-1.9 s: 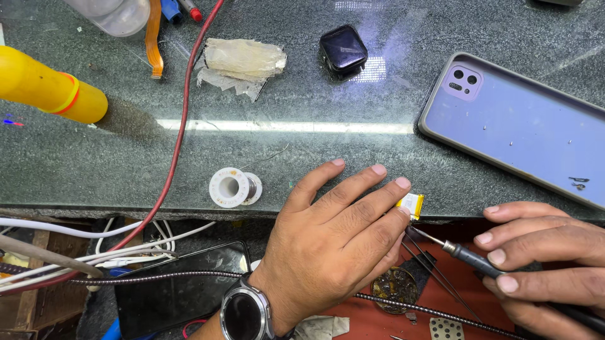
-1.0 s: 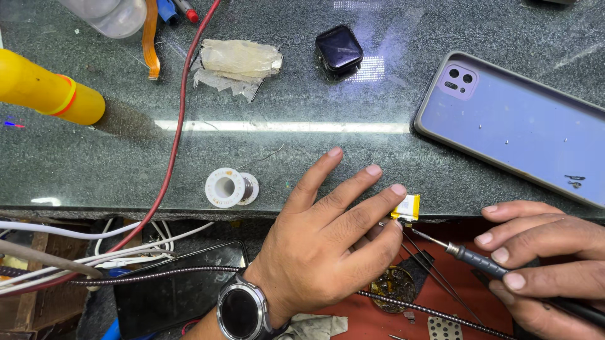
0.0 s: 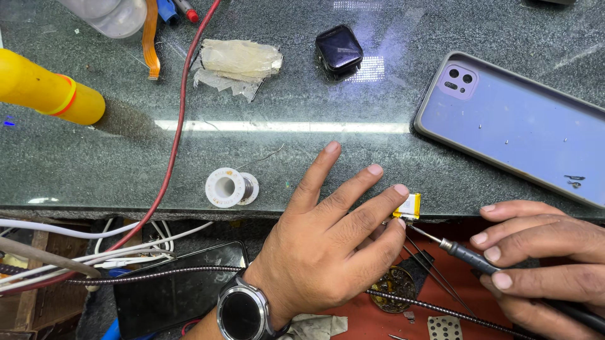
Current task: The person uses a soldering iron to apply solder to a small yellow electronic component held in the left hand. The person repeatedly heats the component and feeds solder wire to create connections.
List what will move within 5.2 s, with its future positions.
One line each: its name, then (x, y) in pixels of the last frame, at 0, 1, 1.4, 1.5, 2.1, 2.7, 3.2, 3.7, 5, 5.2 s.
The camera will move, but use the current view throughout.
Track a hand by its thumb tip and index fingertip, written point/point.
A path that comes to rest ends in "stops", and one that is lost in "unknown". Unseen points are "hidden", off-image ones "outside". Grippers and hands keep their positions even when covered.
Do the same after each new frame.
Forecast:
black soldering iron: (498, 273) (500, 272) (499, 272) (499, 273) (499, 272) (499, 272) (497, 273) (498, 274) (517, 273) (518, 273)
right hand: (487, 285)/(501, 275) (487, 286)/(501, 276) (487, 284)/(500, 276) (486, 285)/(500, 275) (487, 285)/(501, 276) (488, 285)/(501, 276) (487, 286)/(500, 275) (489, 288)/(503, 277) (503, 283)/(530, 274) (505, 282)/(529, 275)

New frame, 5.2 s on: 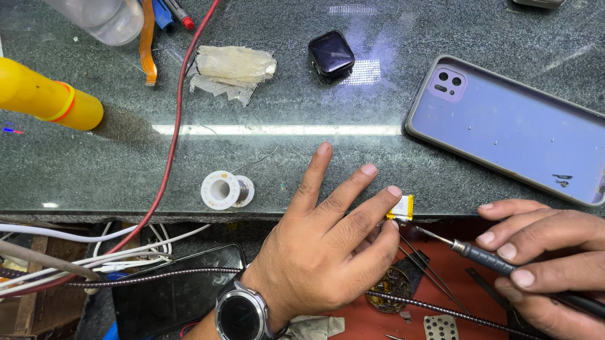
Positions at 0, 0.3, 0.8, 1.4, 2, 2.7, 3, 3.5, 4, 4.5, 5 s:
black soldering iron: (510, 271) (512, 271) (514, 268) (513, 267) (516, 266) (521, 257) (521, 257) (514, 261) (562, 247) (474, 268) (538, 260)
small yellow and silver battery with circuit board: (402, 209) (401, 210) (401, 210) (403, 214) (401, 215) (387, 204) (388, 203) (387, 207) (391, 219) (396, 220) (396, 221)
left hand: (394, 249)/(384, 232) (393, 249)/(384, 233) (394, 251)/(383, 235) (394, 244)/(388, 238) (392, 234)/(382, 237) (387, 240)/(391, 225) (383, 239)/(396, 217) (378, 235)/(400, 210) (383, 245)/(395, 226) (383, 244)/(397, 228) (394, 246)/(396, 231)
right hand: (499, 281)/(520, 272) (499, 279)/(521, 272) (501, 279)/(522, 270) (499, 279)/(519, 269) (502, 278)/(525, 271) (506, 268)/(527, 257) (506, 266)/(528, 257) (501, 272)/(522, 263) (525, 285)/(510, 249) (454, 296)/(445, 273) (592, 312)/(508, 253)

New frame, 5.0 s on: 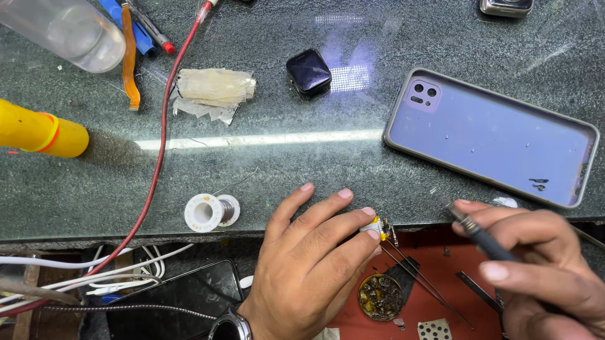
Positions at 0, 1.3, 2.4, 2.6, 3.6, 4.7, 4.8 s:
black soldering iron: (506, 262) (486, 249) (496, 270) (496, 270) (474, 273) stops
small yellow and silver battery with circuit board: (375, 229) (407, 264) (371, 219) stops
left hand: (374, 253)/(374, 238) (402, 293)/(397, 274) (363, 242)/(372, 224) (360, 239)/(370, 223) (384, 253)/(370, 225) (372, 239)/(371, 230) (372, 239)/(372, 231)
right hand: (555, 311)/(478, 256) (415, 294)/(466, 262) (478, 277)/(495, 269) (480, 273)/(508, 265) (458, 276)/(468, 264) stops

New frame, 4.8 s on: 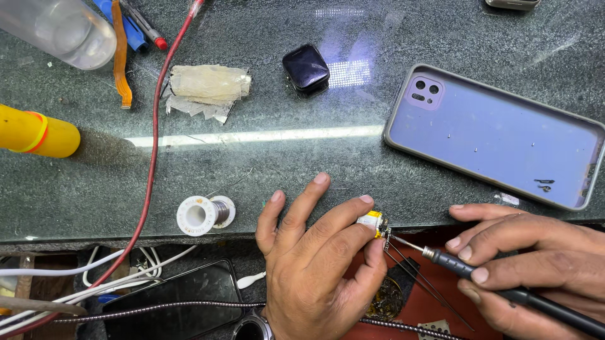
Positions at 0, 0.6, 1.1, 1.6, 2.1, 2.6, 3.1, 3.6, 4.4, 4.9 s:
black soldering iron: (480, 278) (497, 274) (513, 261) (511, 254) (505, 263) (480, 269) (472, 266) (471, 265) (480, 269) (485, 269)
left hand: (375, 243)/(374, 236) (372, 254)/(376, 240) (361, 252)/(369, 228) (392, 255)/(369, 232) (382, 245)/(371, 230) (376, 249)/(373, 227) (375, 250)/(374, 222) stops
right hand: (462, 280)/(474, 271) (477, 278)/(500, 276) (499, 270)/(519, 259) (495, 267)/(515, 255) (489, 272)/(509, 262) (479, 287)/(489, 279) (479, 288)/(485, 278) (477, 287)/(481, 278) (473, 273)/(486, 263) (479, 276)/(484, 265)

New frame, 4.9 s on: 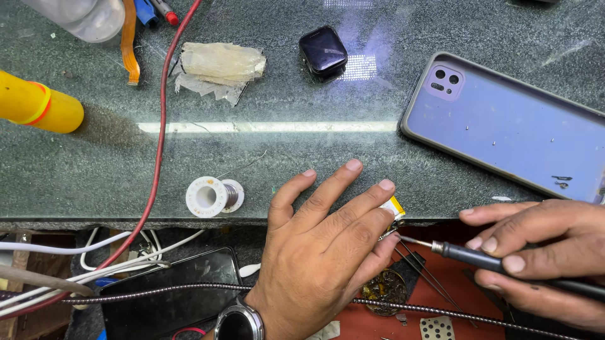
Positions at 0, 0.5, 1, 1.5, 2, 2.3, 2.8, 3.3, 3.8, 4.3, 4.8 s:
black soldering iron: (497, 264) (511, 263) (500, 264) (490, 257) (486, 258) (486, 257) (496, 259) (570, 188) (476, 211) stops
small yellow and silver battery with circuit board: (393, 209) (391, 209) (394, 210) (395, 211) (396, 213) (395, 211) (396, 210) (395, 205) (405, 206) (405, 214) (407, 214)
left hand: (389, 240)/(392, 212) (399, 250)/(388, 216) (396, 266)/(388, 218) (391, 260)/(386, 219) (384, 245)/(385, 219) (384, 247)/(386, 219) (386, 244)/(386, 218) (409, 265)/(389, 215) (400, 258)/(396, 214) (401, 240)/(389, 211) (378, 239)/(389, 224)
right hand: (490, 272)/(497, 260) (498, 283)/(519, 274) (505, 278)/(535, 278) (495, 278)/(511, 272) (490, 275)/(508, 275) (490, 275)/(504, 272) (500, 273)/(528, 271) (507, 233)/(529, 220) (422, 237)/(442, 205) (419, 235)/(451, 207) (422, 244)/(444, 212)

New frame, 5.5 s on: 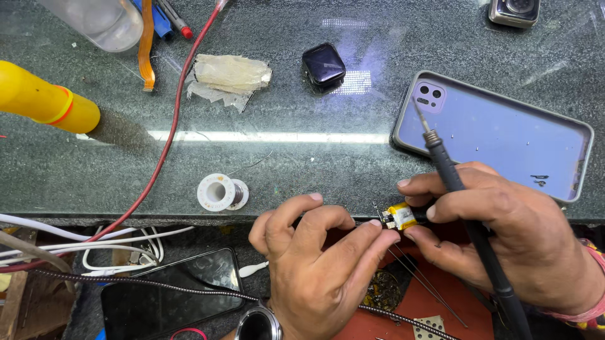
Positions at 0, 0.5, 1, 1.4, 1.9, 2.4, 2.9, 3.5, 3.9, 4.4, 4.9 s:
black soldering iron: (463, 204) (453, 205) (516, 259) (522, 277) (505, 277) (515, 278) (507, 239) (509, 243) (534, 237) (523, 260) (495, 267)
small yellow and silver battery with circuit board: (400, 216) (400, 213) (428, 280) (434, 299) (421, 281) (414, 264) (428, 284) (427, 283) (415, 264) (388, 233) (386, 233)
left hand: (389, 239)/(377, 226) (390, 236)/(381, 224) (416, 295)/(413, 274) (423, 311)/(420, 296) (424, 307)/(412, 291) (408, 283)/(400, 270) (426, 303)/(422, 295) (424, 298)/(423, 304) (401, 282)/(403, 277) (373, 249)/(373, 247) (372, 248)/(370, 245)
right hand: (417, 240)/(441, 205) (411, 237)/(433, 204) (440, 301)/(482, 278) (457, 327)/(500, 300) (440, 312)/(479, 289) (437, 314)/(491, 283) (457, 286)/(490, 248) (451, 286)/(490, 251) (483, 271)/(515, 243) (535, 278)/(540, 255) (501, 276)/(502, 258)

